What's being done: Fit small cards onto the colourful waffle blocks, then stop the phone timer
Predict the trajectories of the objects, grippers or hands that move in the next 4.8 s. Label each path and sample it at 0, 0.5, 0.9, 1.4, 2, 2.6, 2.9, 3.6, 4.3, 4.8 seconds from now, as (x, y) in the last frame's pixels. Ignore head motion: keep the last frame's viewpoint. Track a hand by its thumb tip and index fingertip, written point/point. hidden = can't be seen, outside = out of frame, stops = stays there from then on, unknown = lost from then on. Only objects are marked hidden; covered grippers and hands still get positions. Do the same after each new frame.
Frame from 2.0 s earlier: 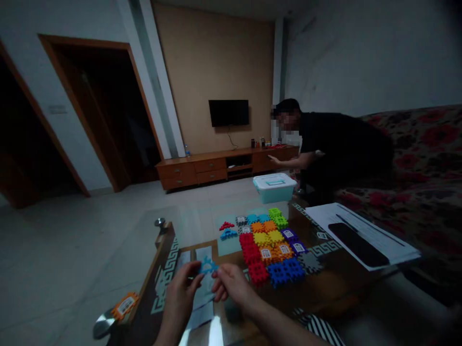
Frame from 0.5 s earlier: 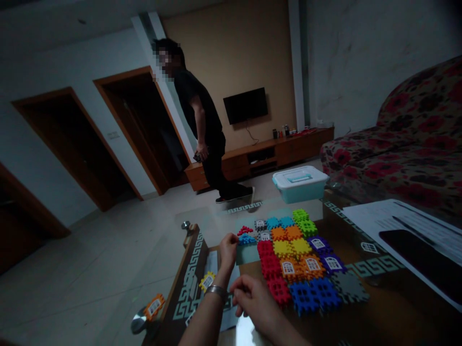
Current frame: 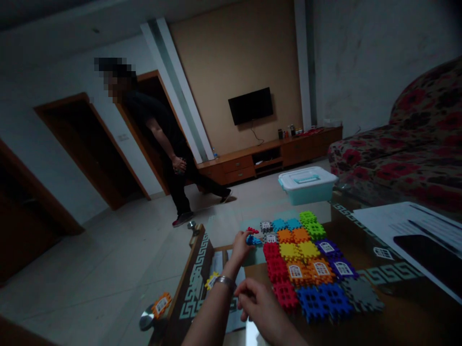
orange waffle block with white window: (161, 305) (161, 305) (168, 303) (177, 300) (232, 304) (236, 300) (255, 307) (265, 294) (320, 267) (319, 271)
left hand: (253, 250)/(253, 234) (256, 251)/(252, 233) (174, 300)/(170, 296) (181, 307)/(180, 302) (235, 305)/(230, 296) (243, 308)/(238, 280) (252, 307)/(250, 287) (251, 303)/(250, 293) (195, 324)/(202, 310) (204, 324)/(205, 313)
right hand: (242, 298)/(234, 297) (240, 306)/(235, 307) (246, 302)/(239, 301) (231, 311)/(225, 310) (241, 298)/(233, 289) (252, 318)/(230, 297) (265, 320)/(243, 288) (281, 303)/(261, 279) (329, 271)/(311, 251) (263, 283)/(250, 277)

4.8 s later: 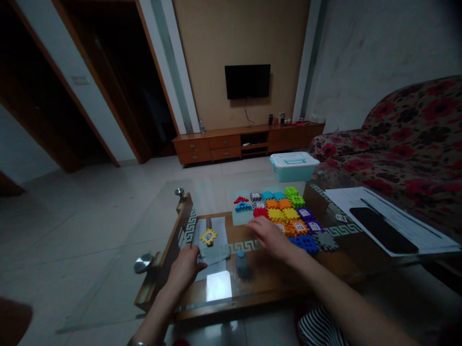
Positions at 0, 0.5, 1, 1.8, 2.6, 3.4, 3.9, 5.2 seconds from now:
yellow waffle block with white window: (209, 236) (209, 239) (224, 249) (228, 254) (241, 222) (245, 215) stops
small white window card: (196, 262) (197, 262) (197, 263) (201, 262) (205, 248) (209, 250) (212, 241) (219, 239)
left hand: (200, 265)/(200, 258) (191, 266)/(194, 262) (195, 268)/(198, 260) (199, 267)/(202, 260) (201, 255)/(209, 247) (208, 256)/(215, 245) (213, 244)/(210, 246) (222, 243)/(220, 244)
right hand: (256, 233)/(245, 229) (212, 258)/(210, 252) (226, 260)/(223, 240) (232, 249)/(225, 245) (244, 232)/(238, 230) (243, 226)/(241, 222) (218, 247)/(212, 246) (220, 239)/(217, 238)

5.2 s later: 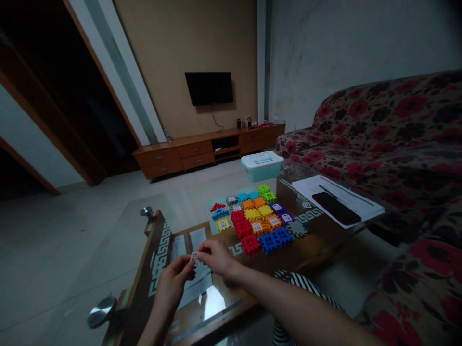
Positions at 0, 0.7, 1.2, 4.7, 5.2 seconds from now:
small white window card: (194, 259) (202, 257) (226, 248) hidden hidden
left hand: (198, 261)/(197, 263) (205, 259)/(202, 259) (227, 248)/(225, 251) unknown
right hand: (198, 256)/(194, 257) (290, 191)/(289, 189) (305, 207)/(304, 203) (181, 290)/(179, 257) (192, 259)/(188, 258)

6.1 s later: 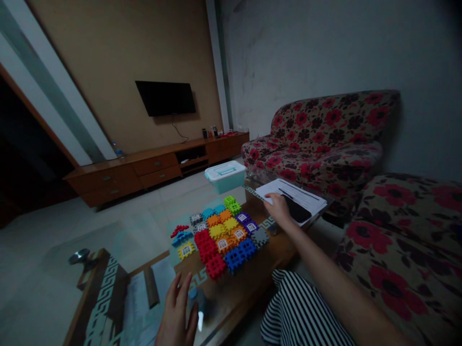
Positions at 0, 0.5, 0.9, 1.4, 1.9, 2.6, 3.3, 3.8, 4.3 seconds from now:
black smartphone: (297, 210) (284, 204) (281, 204) (340, 301) outside (396, 335) (393, 332) (398, 336) (400, 338)
left hand: (191, 304)/(191, 279) (204, 310)/(214, 283) (215, 316)/(224, 288) outside/(315, 299) outside/(346, 324) outside/(348, 316) outside/(339, 313) outside/(336, 313) outside/(340, 316)
right hand: (264, 205)/(262, 200) (283, 213)/(289, 205) (283, 214)/(286, 199) (317, 301)/(314, 255) (377, 295)/(352, 290) (378, 294)/(356, 291) (380, 292)/(353, 292) (393, 301)/(363, 298) (390, 303)/(361, 298)

